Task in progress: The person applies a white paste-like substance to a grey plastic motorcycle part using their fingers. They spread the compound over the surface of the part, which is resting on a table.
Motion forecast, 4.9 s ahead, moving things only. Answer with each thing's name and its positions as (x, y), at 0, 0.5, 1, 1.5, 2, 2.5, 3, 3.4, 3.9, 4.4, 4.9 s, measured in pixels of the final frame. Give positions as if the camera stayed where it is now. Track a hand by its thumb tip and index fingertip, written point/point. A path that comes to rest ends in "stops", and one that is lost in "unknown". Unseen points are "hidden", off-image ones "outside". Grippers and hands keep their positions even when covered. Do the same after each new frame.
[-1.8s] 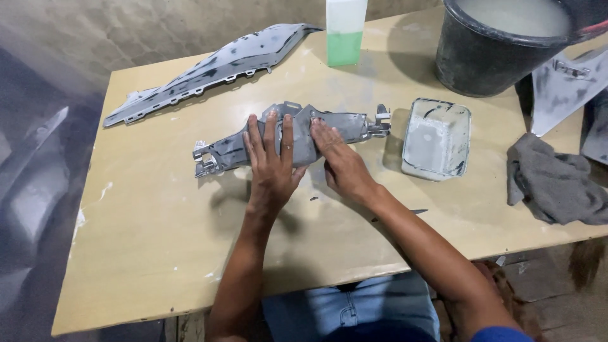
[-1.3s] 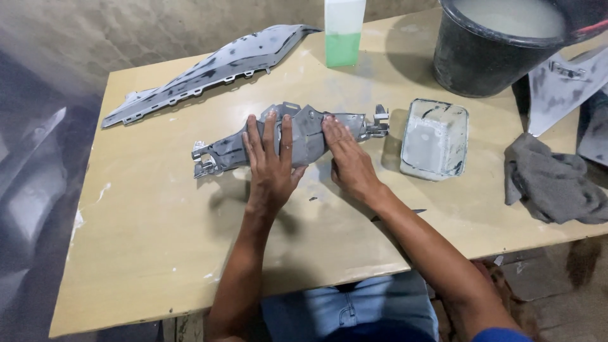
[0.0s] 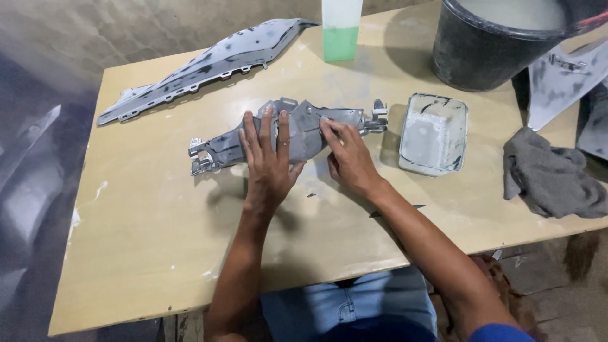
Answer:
grey plastic motorcycle part with clips at both ends: (295, 136) (294, 136) (294, 136) (295, 136) (294, 136) (298, 137) (298, 146) (299, 147) (296, 148) (301, 150) (301, 146)
left hand: (302, 160)/(286, 113) (303, 160)/(286, 113) (302, 161)/(287, 114) (304, 159)/(288, 114) (304, 164)/(286, 115) (304, 166)/(295, 124) (306, 165)/(293, 134) (306, 168)/(292, 138) (302, 173)/(289, 134) (304, 170)/(295, 131) (299, 154)/(295, 130)
right hand: (334, 152)/(319, 121) (338, 139)/(327, 122) (349, 134)/(339, 117) (348, 140)/(339, 115) (342, 144)/(325, 117) (332, 156)/(312, 121) (325, 163)/(303, 136) (330, 158)/(312, 126) (322, 165)/(299, 147) (317, 157)/(306, 146) (322, 149)/(311, 138)

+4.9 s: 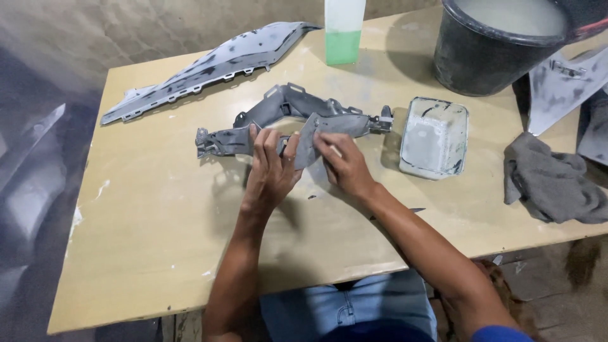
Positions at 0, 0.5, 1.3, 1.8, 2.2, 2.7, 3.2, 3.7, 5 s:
left hand: (300, 155)/(296, 131) (294, 141)/(293, 122) (307, 162)/(295, 118) (307, 166)/(294, 118) (306, 166)/(294, 117) (307, 165)/(294, 119) (307, 166)/(294, 119) (308, 164)/(293, 119) (308, 160)/(291, 118)
right hand: (323, 150)/(312, 139) (318, 153)/(306, 141) (333, 139)/(318, 122) (328, 148)/(311, 123) (342, 148)/(321, 124) (325, 148)/(305, 124) (325, 135)/(307, 112) (322, 144)/(308, 132) (321, 176)/(308, 136)

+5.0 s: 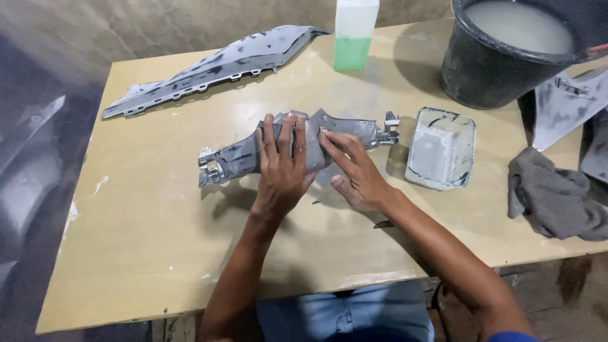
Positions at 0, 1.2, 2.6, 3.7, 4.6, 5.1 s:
small dark piece of sandpaper: hidden (316, 160) (315, 162) (330, 142) (316, 129) hidden
right hand: (331, 180)/(319, 138) (320, 154)/(309, 114) (321, 157)/(308, 116) (334, 149)/(326, 115) (320, 140)/(312, 127) (334, 123)/(323, 112)

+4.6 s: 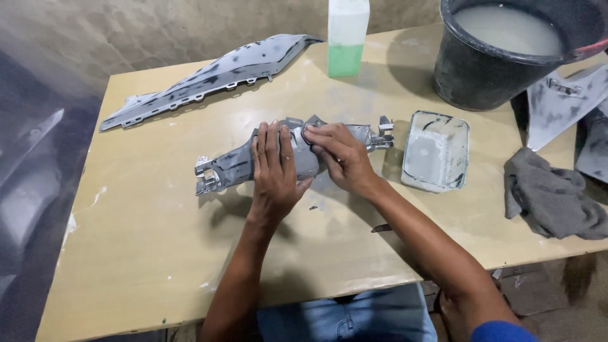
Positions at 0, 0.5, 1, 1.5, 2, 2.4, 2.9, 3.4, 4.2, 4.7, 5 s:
small dark piece of sandpaper: (307, 136) hidden hidden hidden hidden (328, 120) (323, 129) (316, 133) hidden hidden (326, 136)
right hand: (312, 147)/(303, 134) (326, 130)/(314, 119) (322, 140)/(304, 129) (329, 128)/(312, 115) (324, 136)/(305, 123) (340, 120)/(334, 108) (321, 134)/(324, 125) (329, 144)/(311, 133) (325, 145)/(312, 137) (324, 145)/(315, 136) (330, 144)/(325, 136)

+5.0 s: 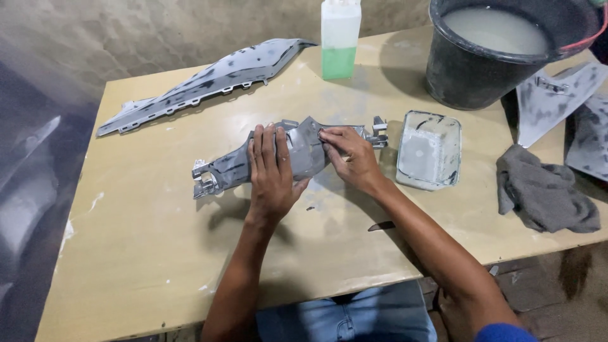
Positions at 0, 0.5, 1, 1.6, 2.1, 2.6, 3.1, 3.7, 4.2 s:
right hand: (325, 144)/(319, 136) (318, 145)/(312, 135) (316, 148)/(308, 136) (327, 147)/(312, 134) (328, 150)/(312, 140) (331, 153)/(315, 141) (330, 147)/(312, 134) (321, 132)/(304, 119) (321, 137)/(306, 124)

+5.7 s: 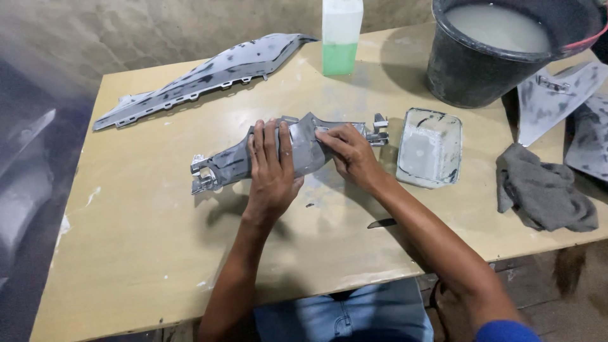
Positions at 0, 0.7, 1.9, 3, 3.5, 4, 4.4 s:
right hand: (330, 146)/(316, 137) (318, 135)/(303, 124) (331, 147)/(319, 139) (322, 144)/(309, 135) (323, 142)/(309, 133) (322, 140)/(308, 134) (327, 148)/(313, 143)

